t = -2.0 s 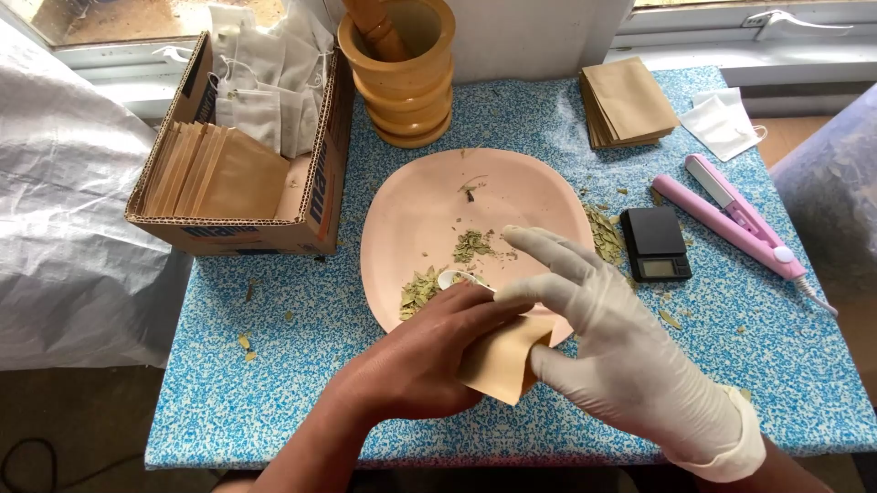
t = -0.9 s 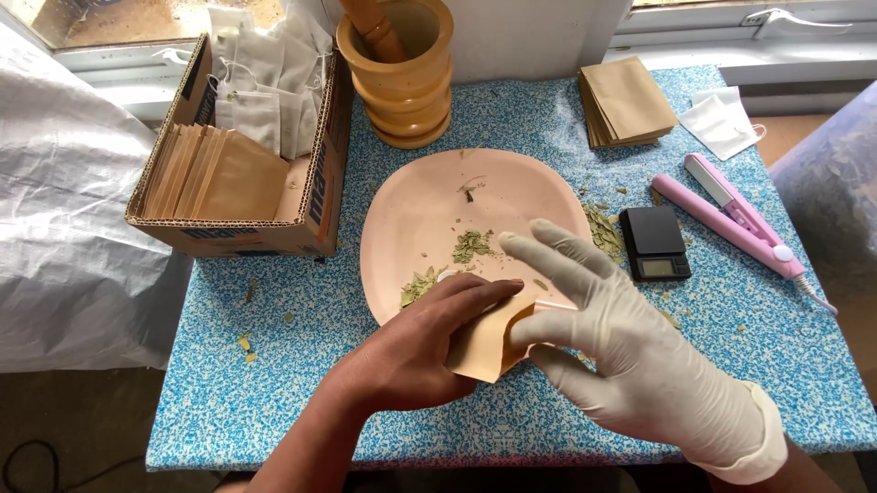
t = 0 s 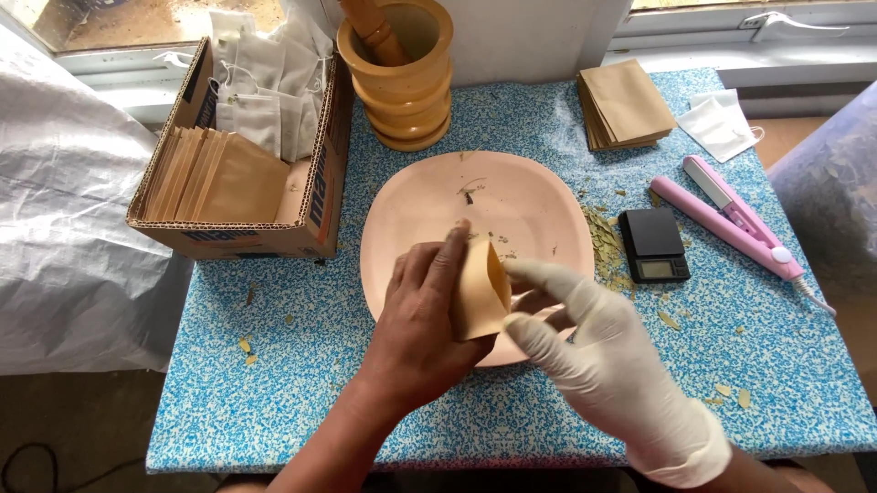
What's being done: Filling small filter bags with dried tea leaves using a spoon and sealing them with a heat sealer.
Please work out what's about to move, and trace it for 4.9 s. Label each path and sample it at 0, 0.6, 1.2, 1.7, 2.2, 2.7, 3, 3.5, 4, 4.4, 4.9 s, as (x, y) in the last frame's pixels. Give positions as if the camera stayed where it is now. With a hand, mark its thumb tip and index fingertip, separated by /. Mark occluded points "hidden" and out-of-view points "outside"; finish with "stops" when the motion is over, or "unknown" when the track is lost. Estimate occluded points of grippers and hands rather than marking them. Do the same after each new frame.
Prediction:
brown kraft paper pouch: (477, 289) (486, 294) (457, 282) (444, 272) (452, 277) (458, 283) (468, 291) (477, 299) stops
pink heat sealer: (728, 222) (728, 222) (728, 222) (728, 222) (730, 213) (631, 245) (567, 265) (547, 274) stops
left hand: (486, 341)/(462, 223) (480, 297)/(478, 282) (452, 277)/(452, 252) (442, 267)/(435, 241) (450, 271)/(442, 240) (454, 275)/(454, 255) (461, 287)/(463, 272) (471, 296)/(478, 283) (475, 298)/(482, 284) (473, 298)/(482, 275) (473, 299)/(481, 285)
right hand: (508, 323)/(502, 265) (522, 295)/(522, 259) (659, 202)/(663, 171) (698, 226)/(730, 181) (693, 226)/(724, 187) (595, 274)/(581, 188) (535, 296)/(537, 217) (519, 302)/(517, 237) (520, 303)/(518, 245) stops

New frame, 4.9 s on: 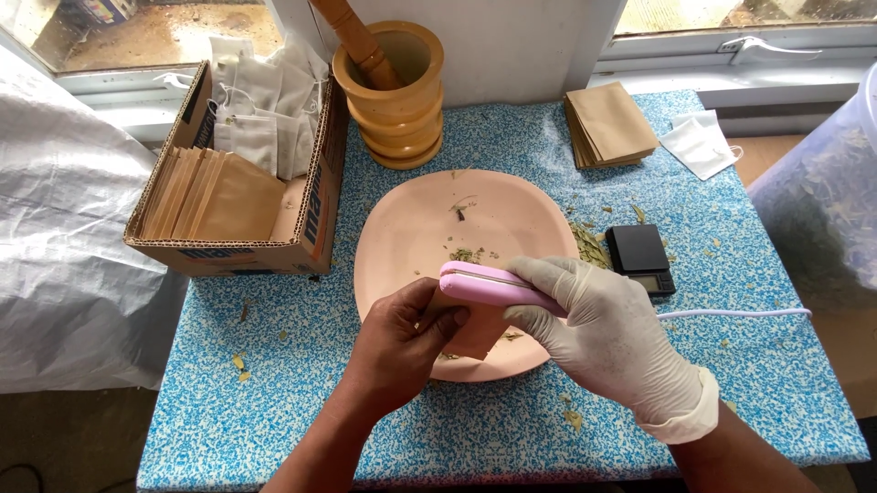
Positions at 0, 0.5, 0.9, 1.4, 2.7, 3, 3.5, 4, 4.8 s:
brown kraft paper pouch: (470, 316) (505, 259) (538, 232) stops
pink heat sealer: (530, 293) (577, 242) (609, 224) stops
left hand: (463, 315)/(470, 301) (416, 296)/(416, 272) (408, 295)/(407, 275) (415, 301)/(413, 280) (419, 301)/(417, 283) stops
right hand: (505, 316)/(505, 264) (560, 262)/(566, 212) (596, 231)/(594, 199) stops

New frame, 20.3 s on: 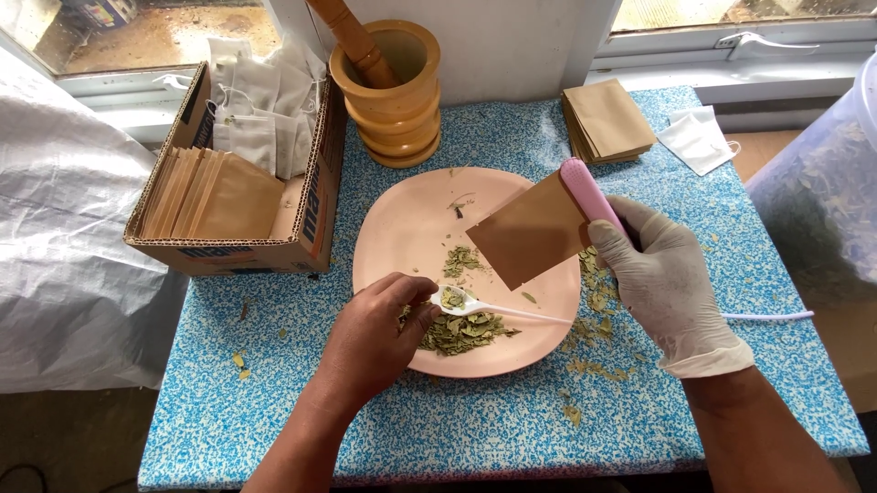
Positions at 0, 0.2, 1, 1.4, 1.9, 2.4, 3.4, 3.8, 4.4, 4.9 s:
brown kraft paper pouch: (530, 229) (530, 228) (530, 228) (531, 227) (531, 228) (530, 227) (530, 228) (509, 251) (447, 321) (447, 324)
pink heat sealer: (603, 218) (603, 218) (603, 217) (603, 218) (603, 219) (603, 218) (603, 218) (585, 234) (507, 296) (507, 298)
left hand: (434, 308)/(434, 289) (434, 308)/(434, 289) (434, 307)/(433, 289) (433, 308)/(434, 289) (433, 308)/(434, 289) (434, 308)/(434, 288) (433, 307)/(432, 290) (430, 284)/(425, 263) (446, 300)/(449, 276) (446, 301)/(451, 281)
right hand: (591, 226)/(588, 194) (592, 225)/(588, 194) (592, 227)/(585, 195) (592, 225)/(588, 194) (592, 227)/(586, 194) (591, 226)/(588, 194) (591, 226)/(587, 194) (569, 248)/(567, 210) (487, 312)/(487, 266) (486, 314)/(485, 266)

